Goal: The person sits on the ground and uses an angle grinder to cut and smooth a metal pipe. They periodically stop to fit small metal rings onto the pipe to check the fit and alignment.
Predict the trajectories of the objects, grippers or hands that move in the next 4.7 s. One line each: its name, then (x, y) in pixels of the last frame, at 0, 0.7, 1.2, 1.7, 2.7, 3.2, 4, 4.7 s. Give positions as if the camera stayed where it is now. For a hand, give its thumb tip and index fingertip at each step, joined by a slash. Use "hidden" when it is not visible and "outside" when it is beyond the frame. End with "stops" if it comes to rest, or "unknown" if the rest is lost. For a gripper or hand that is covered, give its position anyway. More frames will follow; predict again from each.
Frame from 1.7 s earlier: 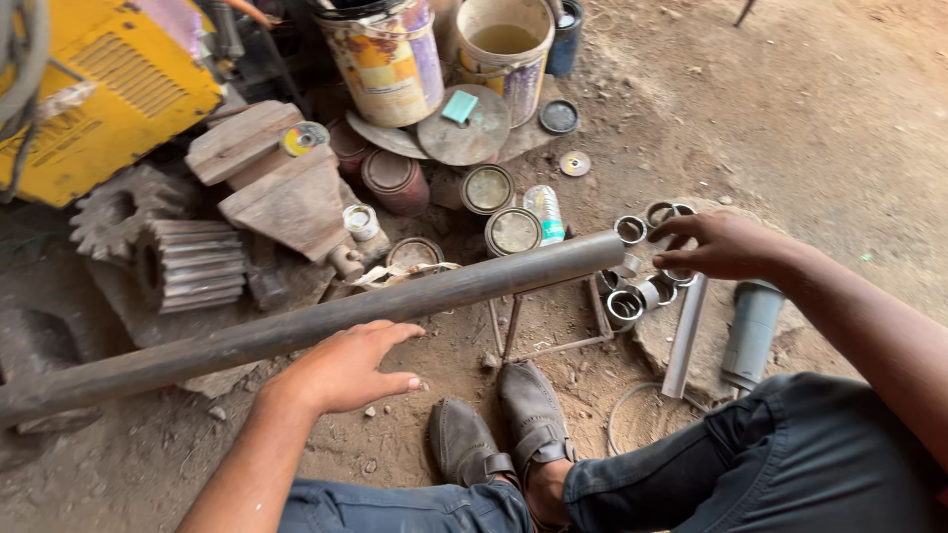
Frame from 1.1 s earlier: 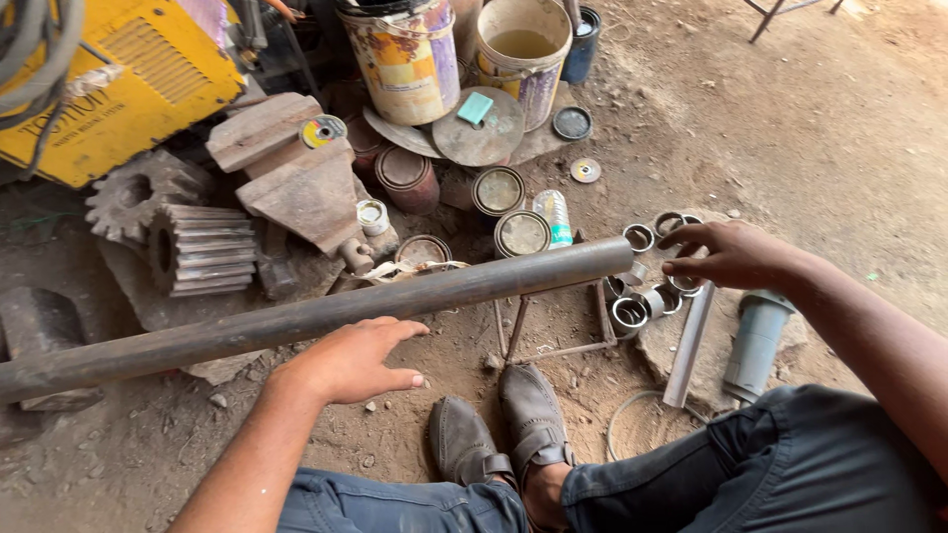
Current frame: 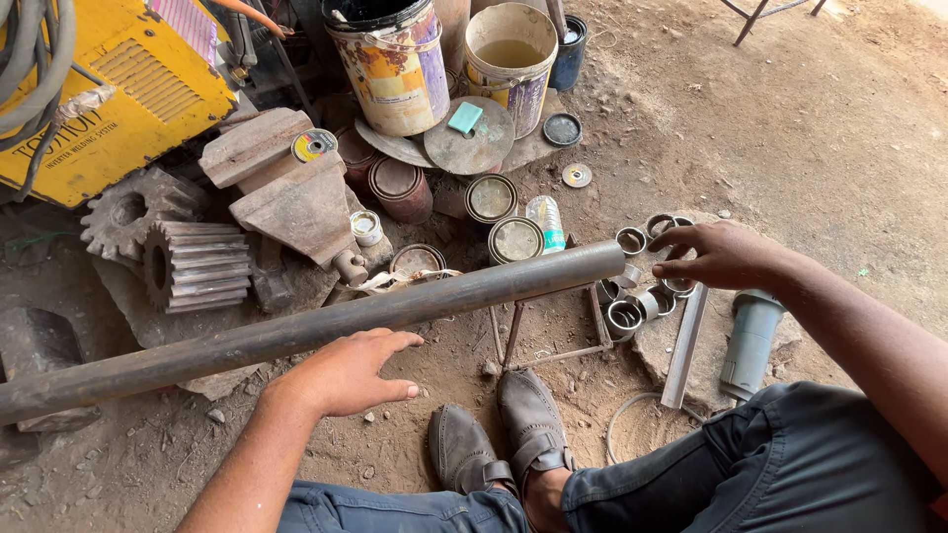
small metal ring: hidden hidden hidden (665, 220) (640, 226) (621, 236) (626, 237) (632, 246)
left hand: (413, 394)/(416, 336) (412, 396)/(414, 338) (408, 394)/(413, 336) (396, 399)/(398, 344) (402, 395)/(408, 348) (404, 389)/(410, 333) (476, 465)/(443, 358) (559, 480)/(529, 377)
right hand: (654, 270)/(650, 249) (653, 272)/(649, 253) (652, 263)/(648, 251) (668, 248)/(666, 238) (639, 253)/(626, 224) (623, 257)/(603, 230) (635, 208)/(632, 191) (642, 221)/(633, 209)

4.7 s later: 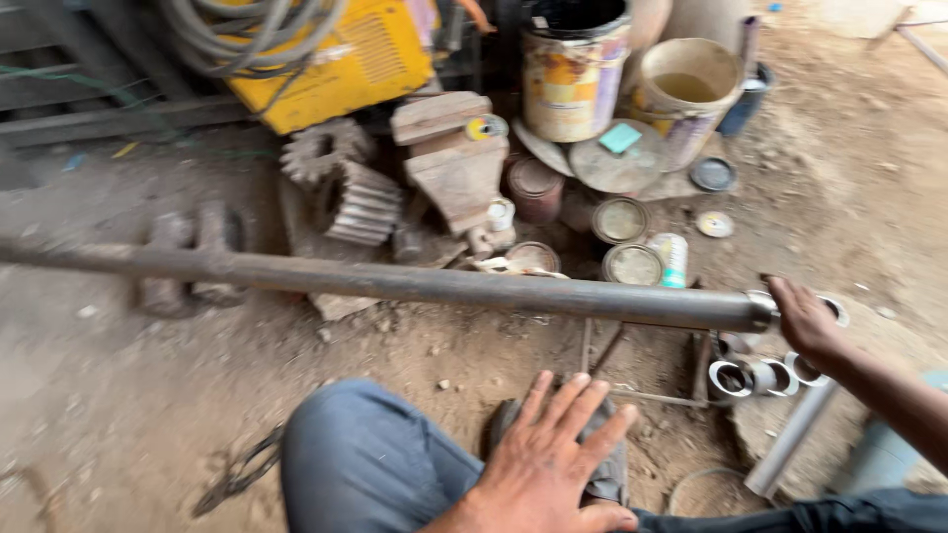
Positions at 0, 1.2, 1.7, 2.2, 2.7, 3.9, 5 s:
long steel pipe: (415, 284) (415, 284) (443, 300) (446, 320) (444, 318) stops
small metal ring: (761, 311) (747, 303) (741, 305) (741, 305) (741, 305) (741, 305) (727, 303)
left hand: (630, 523)/(624, 408) outside/(596, 427) (533, 333)/(543, 268) (520, 314)/(522, 291) (518, 309)/(523, 291) (522, 317)/(524, 286) (520, 322)/(526, 282)
right hand: (772, 289)/(763, 274) (757, 288)/(743, 267) (824, 260)/(777, 255) (792, 255)/(729, 255) (802, 248)/(748, 240) (775, 248)/(735, 244) (719, 332)/(704, 294)

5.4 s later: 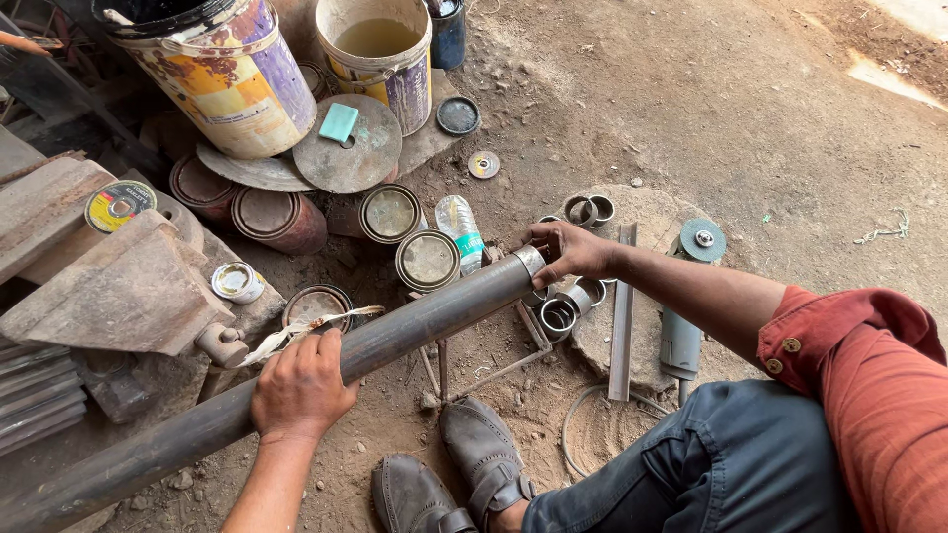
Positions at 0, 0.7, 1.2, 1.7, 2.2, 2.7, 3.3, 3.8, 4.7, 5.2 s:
long steel pipe: (279, 394) (274, 396) (273, 399) (277, 389) (321, 372) (348, 357) (376, 346) (367, 350) stops
small metal ring: (530, 265) (528, 266) (531, 268) (532, 265) (540, 272) (538, 272) (509, 287) (499, 288) stops
angle iron bar: (622, 314) (622, 314) (622, 314) (622, 314) (622, 314) (622, 314) (626, 321) (613, 332) (541, 306) (539, 307)
left hand: (354, 380)/(330, 335) (351, 379)/(325, 336) (348, 376)/(326, 337) (348, 374)/(326, 333) (348, 380)/(326, 338) (343, 383)/(320, 336) (321, 386)/(308, 340) (318, 391)/(304, 339) stops
right hand: (537, 286)/(515, 254) (535, 277)/(515, 254) (532, 269)/(519, 252) (533, 287)/(519, 244) (545, 286)/(523, 259) (534, 280)/(518, 267) (608, 351)/(626, 332) (627, 359)/(638, 333) (581, 353)/(580, 320) (573, 349)/(574, 317)

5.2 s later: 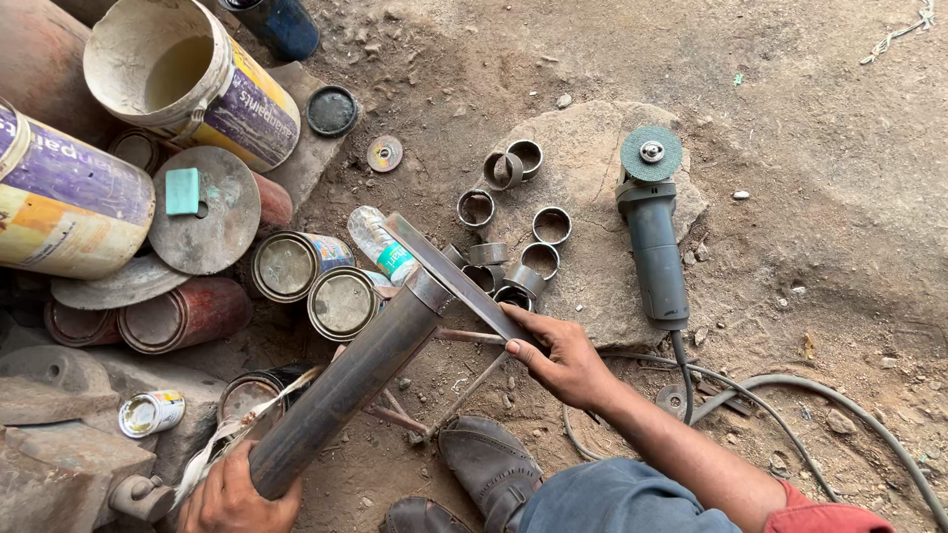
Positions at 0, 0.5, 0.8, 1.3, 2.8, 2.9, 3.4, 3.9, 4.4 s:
long steel pipe: (323, 410) (323, 407) (321, 400) (322, 403) (322, 405) (321, 405) (326, 403) (319, 401) (232, 500)
angle iron bar: (474, 296) (510, 287) (501, 281) (461, 291) (462, 293) (463, 294) (519, 279) (597, 273) (588, 260)
blue-grey angle grinder: (653, 231) (653, 231) (653, 231) (653, 231) (653, 231) (653, 231) (653, 231) (653, 231) (638, 210)
left hand: (288, 475)/(250, 443) (288, 475)/(247, 440) (283, 496)/(267, 444) (289, 476)/(251, 428) (295, 479)/(253, 431) (295, 480)/(252, 431) (297, 473)/(255, 428) (304, 457)/(262, 418) (314, 454)/(264, 419)
right hand: (510, 345)/(505, 302) (526, 332)/(533, 286) (523, 342)/(529, 288) (502, 356)/(499, 300) (496, 355)/(493, 301) (499, 359)/(496, 301) (530, 338)/(540, 283) (593, 299)/(594, 261) (620, 240)/(664, 204)

